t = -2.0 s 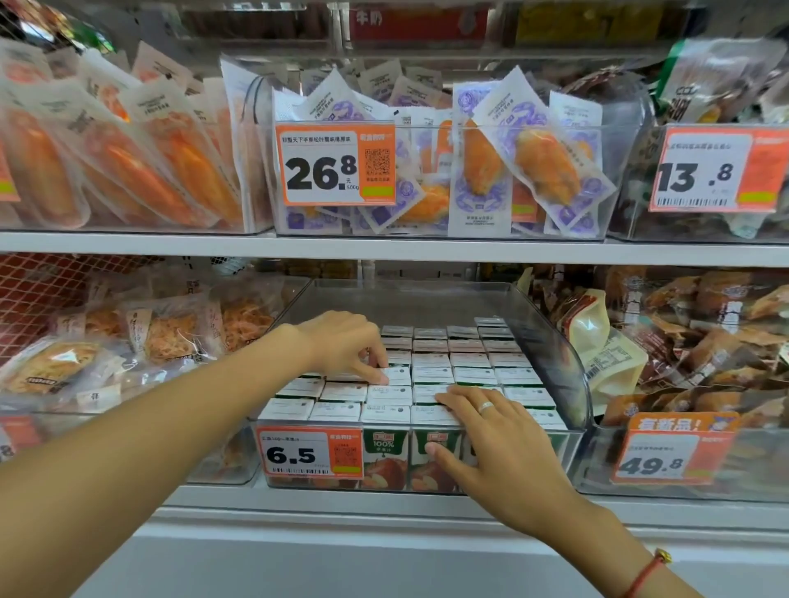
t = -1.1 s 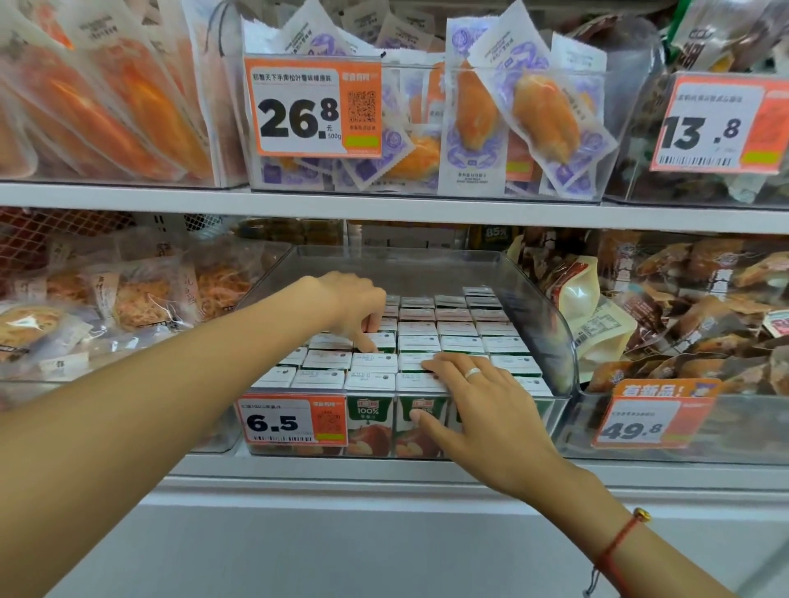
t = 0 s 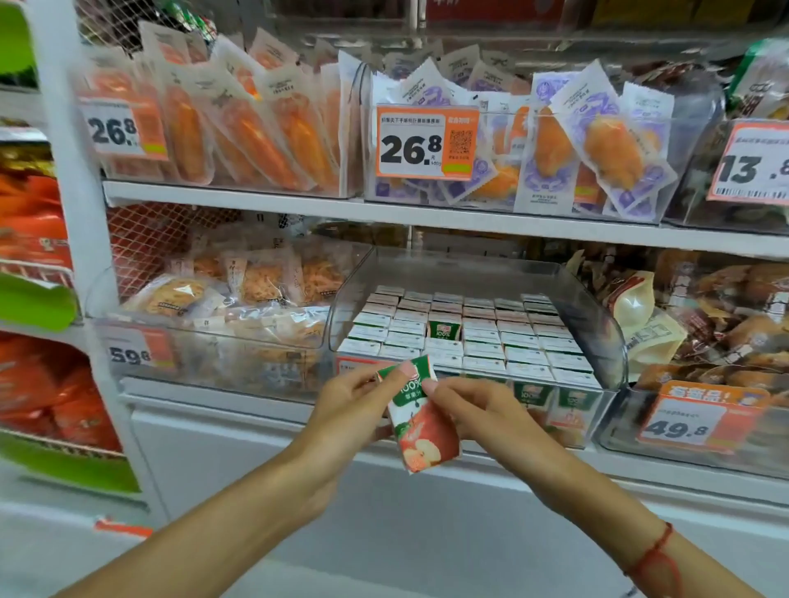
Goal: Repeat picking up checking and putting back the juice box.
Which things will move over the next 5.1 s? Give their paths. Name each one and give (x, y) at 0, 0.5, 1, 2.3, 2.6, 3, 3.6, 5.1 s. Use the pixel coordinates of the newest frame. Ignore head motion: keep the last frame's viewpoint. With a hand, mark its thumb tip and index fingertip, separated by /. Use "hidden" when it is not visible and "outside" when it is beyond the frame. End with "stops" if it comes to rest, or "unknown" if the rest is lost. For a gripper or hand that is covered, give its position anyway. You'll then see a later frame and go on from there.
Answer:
green and white apple juice box: (419, 414) (409, 399) (413, 398) (406, 383) (395, 381) (398, 385) (419, 375) (409, 375)
left hand: (410, 362)/(419, 371) (392, 376)/(407, 390) (394, 376)/(400, 369) (394, 367)/(395, 364) (381, 362)/(389, 356) (389, 380)/(394, 362) (412, 397)/(405, 351) (388, 370)/(382, 348)
right hand: (422, 382)/(405, 404) (420, 403)/(415, 378) (415, 411)/(408, 384) (401, 411)/(418, 377) (419, 389)/(408, 385) (415, 404)/(407, 393) (431, 399)/(429, 331) (421, 385)/(413, 367)

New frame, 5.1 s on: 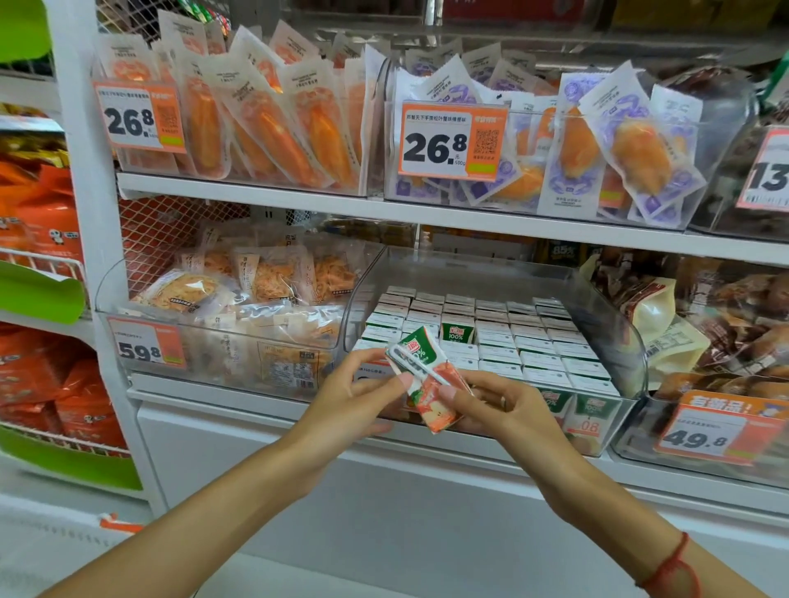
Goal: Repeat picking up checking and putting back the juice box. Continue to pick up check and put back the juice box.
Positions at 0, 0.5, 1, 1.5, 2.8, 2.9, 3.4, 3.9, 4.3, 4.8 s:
green and white apple juice box: (430, 379) (420, 384) (443, 379) (451, 308) (458, 334) stops
green and white apple juice box: (457, 329) (457, 329) (457, 329) (457, 329) (457, 329) (457, 329) (454, 323) (454, 316) (456, 307) (458, 291)
left hand: (409, 372)/(401, 350) (410, 366)/(414, 373) (425, 376)/(409, 335) (445, 310)/(432, 277) (461, 331)/(467, 328) (461, 321)/(466, 315) (458, 327)/(458, 313) (461, 314)/(457, 299) (460, 304)/(458, 284) (456, 272)/(446, 260)
right hand: (445, 389)/(433, 370) (435, 416)/(418, 376) (465, 375)/(454, 346) (505, 362)/(501, 347) (511, 365)/(507, 353) stops

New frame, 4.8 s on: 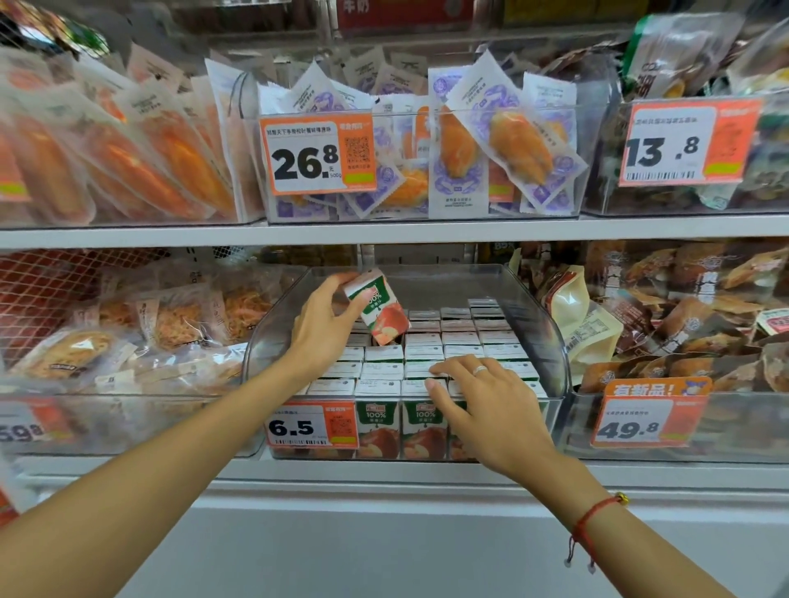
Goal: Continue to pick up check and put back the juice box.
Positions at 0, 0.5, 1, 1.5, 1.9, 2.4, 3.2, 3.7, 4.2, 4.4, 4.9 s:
green and white apple juice box: (377, 307) (358, 408) (327, 464) (324, 431) (327, 459) (326, 439) (338, 447) (353, 456) (333, 450) (322, 436) (337, 450)
left hand: (367, 288)/(359, 276) (312, 381)/(332, 384) (298, 422)/(325, 420) (299, 425)/(305, 409) (313, 437)/(324, 433) (298, 421)/(326, 426) (310, 445)/(329, 423) (326, 506)/(337, 429) (308, 445)/(307, 386) (300, 429)/(299, 387) (304, 445)/(324, 438)
right hand: (431, 380)/(430, 369) (412, 359)/(378, 366) (327, 416)/(305, 431) (322, 484)/(333, 400) (326, 479)/(325, 424) (325, 494)/(326, 456) (351, 439)/(338, 432) (360, 494)/(348, 444) (345, 479)/(335, 383) (341, 486)/(331, 406) (353, 439)/(344, 441)

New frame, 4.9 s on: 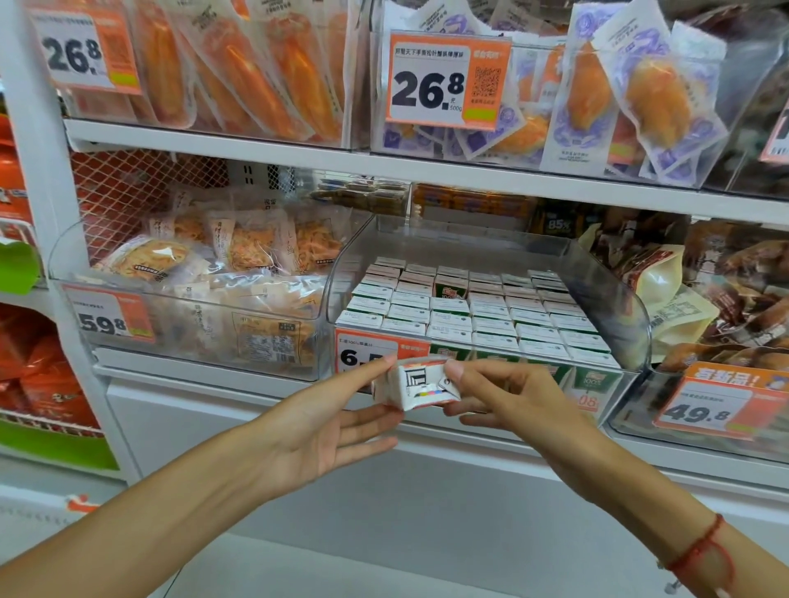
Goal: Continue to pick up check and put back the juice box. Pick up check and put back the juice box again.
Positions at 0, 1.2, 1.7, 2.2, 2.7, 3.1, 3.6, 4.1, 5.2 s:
green and white apple juice box: (417, 383) (400, 388) (437, 388) (457, 374) (437, 317) (450, 261) (455, 276) (454, 295) (452, 294)
left hand: (401, 369)/(400, 372) (409, 374)/(400, 349) (421, 367)/(427, 373) (443, 408)/(454, 344) (452, 351)/(453, 298) (459, 275)/(448, 242) (455, 285)/(455, 255) (452, 294)/(461, 287) (452, 280)/(453, 267)
right hand: (451, 371)/(429, 375) (431, 374)/(406, 385) (448, 370)/(427, 380) (443, 408)/(439, 357) (462, 347)/(458, 295) (514, 330)/(513, 322) (517, 333)/(515, 324) (517, 333)/(515, 325) (525, 328)/(509, 318)

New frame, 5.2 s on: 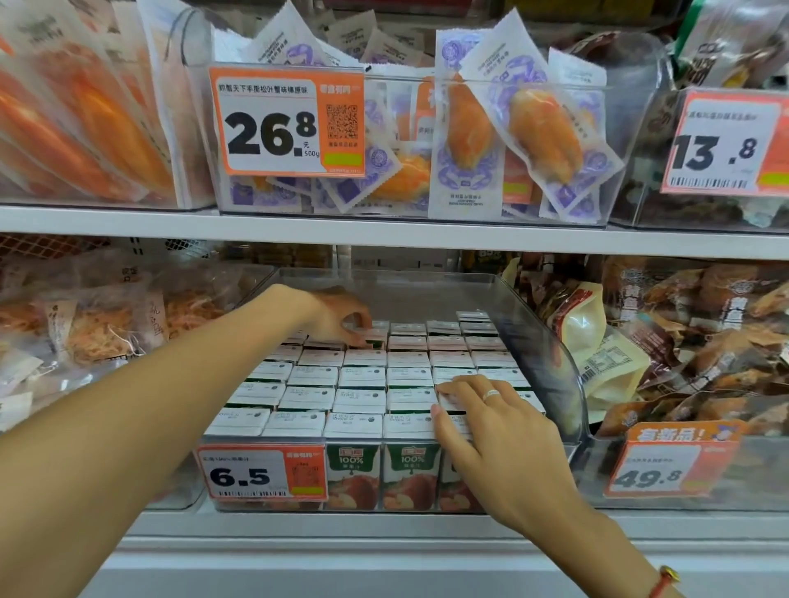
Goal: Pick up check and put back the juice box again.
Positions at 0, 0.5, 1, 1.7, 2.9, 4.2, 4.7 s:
green and white apple juice box: (367, 339) (361, 304) (322, 496) (335, 563) (290, 533) (288, 510) (312, 509)
left hand: (369, 336)/(371, 318) (346, 273)/(341, 258) (285, 422)/(293, 401) (321, 529)/(333, 481) (300, 504)/(299, 485) (262, 468)/(271, 448) (288, 497)/(274, 434)
right hand: (440, 408)/(430, 383) (435, 407)/(434, 392) (344, 458)/(316, 476) (345, 484)/(339, 515) outside/(313, 518) (297, 567)/(299, 485) (351, 483)/(331, 475)

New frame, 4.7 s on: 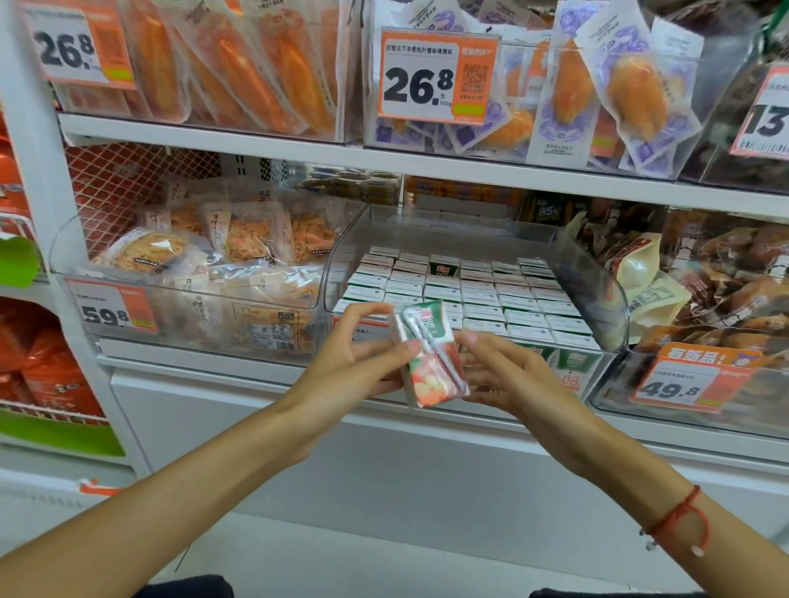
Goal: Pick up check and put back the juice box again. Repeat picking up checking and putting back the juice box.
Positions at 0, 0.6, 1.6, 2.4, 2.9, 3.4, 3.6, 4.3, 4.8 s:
green and white apple juice box: (429, 354) (447, 357) (432, 367) (418, 276) (440, 255) (442, 253) (440, 266) (439, 275) (439, 275)
green and white apple juice box: (444, 266) (444, 266) (444, 266) hidden hidden hidden hidden (444, 264) (447, 248)
left hand: (417, 342)/(402, 308) (431, 378)/(434, 333) (416, 348)/(424, 353) (396, 273)/(398, 273) (445, 262)/(439, 230) (442, 253)/(455, 234) (446, 269)/(451, 255) (446, 265)/(448, 260) (451, 240)/(453, 228)
right hand: (463, 335)/(438, 340) (456, 380)/(451, 331) (439, 370)/(423, 370) (486, 313)/(484, 300) (504, 313)/(494, 310) (510, 310)/(493, 313) (511, 310)/(491, 311) (505, 307)/(496, 318) (504, 308)/(498, 320)

